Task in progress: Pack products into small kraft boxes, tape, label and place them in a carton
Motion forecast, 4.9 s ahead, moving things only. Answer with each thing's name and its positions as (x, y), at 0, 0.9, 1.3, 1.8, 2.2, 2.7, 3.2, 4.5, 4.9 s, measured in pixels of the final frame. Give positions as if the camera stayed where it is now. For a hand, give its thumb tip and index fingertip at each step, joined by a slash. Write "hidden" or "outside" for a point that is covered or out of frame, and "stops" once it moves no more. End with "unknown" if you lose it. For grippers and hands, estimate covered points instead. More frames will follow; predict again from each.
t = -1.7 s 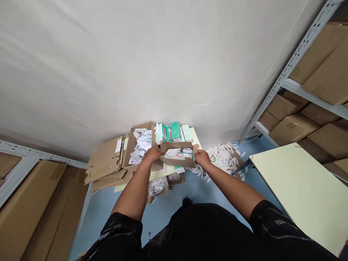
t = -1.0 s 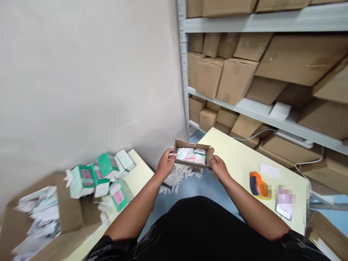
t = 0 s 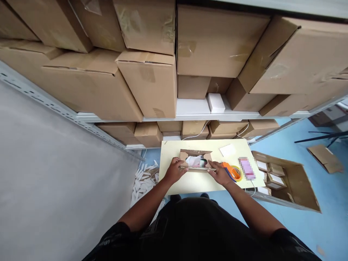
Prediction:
orange and blue tape dispenser: (232, 172) (232, 171) (230, 171) (210, 158) (199, 159) (200, 160) (198, 161) (225, 165) (222, 169)
left hand: (187, 169)/(185, 163) (187, 160)/(188, 160) (187, 162)/(191, 159) (188, 159)/(192, 159) (187, 154)/(189, 157) (171, 161)/(174, 161) (178, 163)/(176, 153) (192, 170)/(185, 154) (191, 171)/(178, 156)
right hand: (209, 170)/(208, 162) (220, 168)/(221, 166) (229, 175)/(230, 170) (211, 156)/(212, 155) (199, 156)/(201, 156) (197, 158)/(201, 157) (196, 159)/(200, 158) (218, 160)/(223, 161) (224, 167)/(225, 168)

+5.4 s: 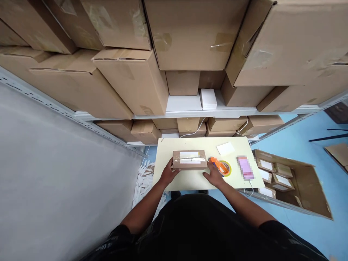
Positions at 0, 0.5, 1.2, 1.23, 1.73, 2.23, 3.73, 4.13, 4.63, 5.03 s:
small kraft box: (190, 160) (190, 166) (188, 163) (188, 163) (188, 163) (188, 163) (199, 166) (201, 165) (198, 161) (199, 168)
orange and blue tape dispenser: (220, 167) (220, 167) (222, 175) (222, 175) (220, 188) (210, 198) (200, 205) (219, 185) (221, 177) (217, 192)
left hand: (180, 169)/(173, 157) (177, 160)/(174, 165) (218, 160)/(218, 162) (219, 161)/(218, 164) (218, 167)/(216, 167) (208, 165)/(207, 161) (202, 188)/(195, 169) (191, 180)/(199, 164) (193, 173)/(192, 159) (192, 175)/(191, 163)
right hand: (206, 171)/(206, 162) (207, 162)/(209, 163) (225, 183)/(224, 180) (224, 183)/(224, 182) (226, 185)/(222, 194) (215, 187)/(207, 193) (207, 198)/(198, 199) (223, 178)/(215, 181) (222, 167)/(216, 172) (224, 185)/(215, 186)

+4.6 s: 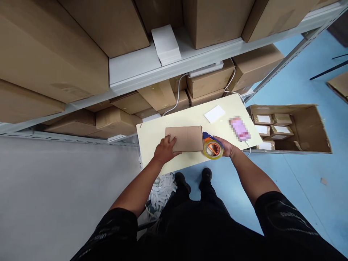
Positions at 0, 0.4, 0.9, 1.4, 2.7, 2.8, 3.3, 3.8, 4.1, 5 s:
small kraft box: (184, 138) (188, 144) (187, 142) (187, 140) (178, 145) (178, 144) (179, 138) (183, 140) (183, 138) (187, 139)
orange and blue tape dispenser: (213, 147) (212, 164) (212, 157) (201, 163) (202, 163) (202, 162) (208, 168) (204, 148) (208, 164) (198, 179)
left hand: (181, 152)/(176, 138) (181, 155)/(177, 142) (190, 156)/(189, 139) (192, 157)/(186, 138) (171, 159)/(174, 139) (170, 156)/(172, 137) (180, 150)/(171, 135) (182, 163)/(184, 145) (186, 158)/(183, 141) (196, 156)/(189, 142)
right hand: (213, 137)/(207, 143) (218, 154)/(209, 158) (216, 147)/(208, 152) (208, 156)/(199, 157) (205, 152)/(198, 158) (205, 150)/(199, 157) (211, 156)/(203, 161) (208, 139)/(202, 144) (213, 156)/(205, 160) (194, 164)/(197, 169)

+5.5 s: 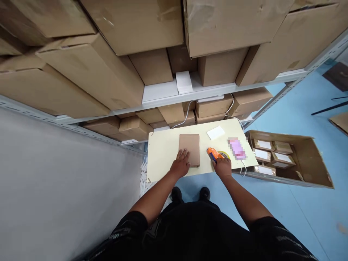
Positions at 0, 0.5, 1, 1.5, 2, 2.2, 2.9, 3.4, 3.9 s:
left hand: (189, 163)/(189, 152) (186, 144)/(187, 139) (172, 152)/(170, 149) (169, 141)/(170, 146) (169, 151)/(167, 150) (170, 152)/(168, 152) (168, 150)/(167, 150) (188, 115)/(191, 115) (214, 139)/(215, 135)
right hand: (212, 161)/(213, 161) (201, 172)/(200, 177) (200, 148)/(198, 153) (195, 140)/(197, 145) (193, 149)/(197, 147) (194, 147)/(198, 144) (197, 150)/(200, 149) (205, 147)/(205, 149) (226, 153)/(224, 156)

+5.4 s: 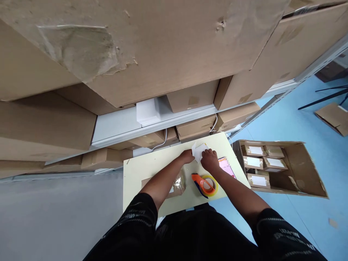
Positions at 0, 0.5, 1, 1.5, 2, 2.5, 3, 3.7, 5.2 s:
white adhesive label: (198, 153) (194, 160) (191, 162) (189, 165) (190, 163) (189, 164) (179, 157) (169, 161) (94, 241)
left hand: (194, 160)/(195, 156) (193, 161)/(190, 158) (187, 159)/(186, 157) (184, 165)/(185, 165) (185, 164)/(185, 164) (186, 165)/(186, 166) (173, 158)/(173, 156) (163, 163)/(161, 162) outside/(80, 257)
right hand: (204, 158)/(203, 156) (200, 163)/(193, 155) (199, 162)/(193, 155) (197, 164)/(192, 156) (199, 162)/(193, 154) (199, 163)/(194, 154) (200, 163)/(194, 153) (205, 153)/(209, 149) (92, 238)/(116, 205)

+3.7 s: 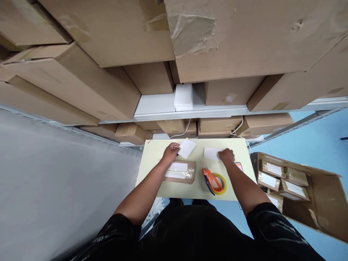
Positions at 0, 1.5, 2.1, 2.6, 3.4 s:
white adhesive label: (186, 148) (129, 182) (137, 191) (146, 192) (158, 189)
left hand: (182, 148)/(180, 147) (102, 191)/(116, 190) (110, 198)/(122, 197) (146, 185)/(148, 187) (123, 211)/(126, 210)
right hand: (220, 153)/(224, 151) (129, 179)/(146, 164) (138, 185)/(147, 177) (145, 192)/(148, 187) (165, 179)/(168, 179)

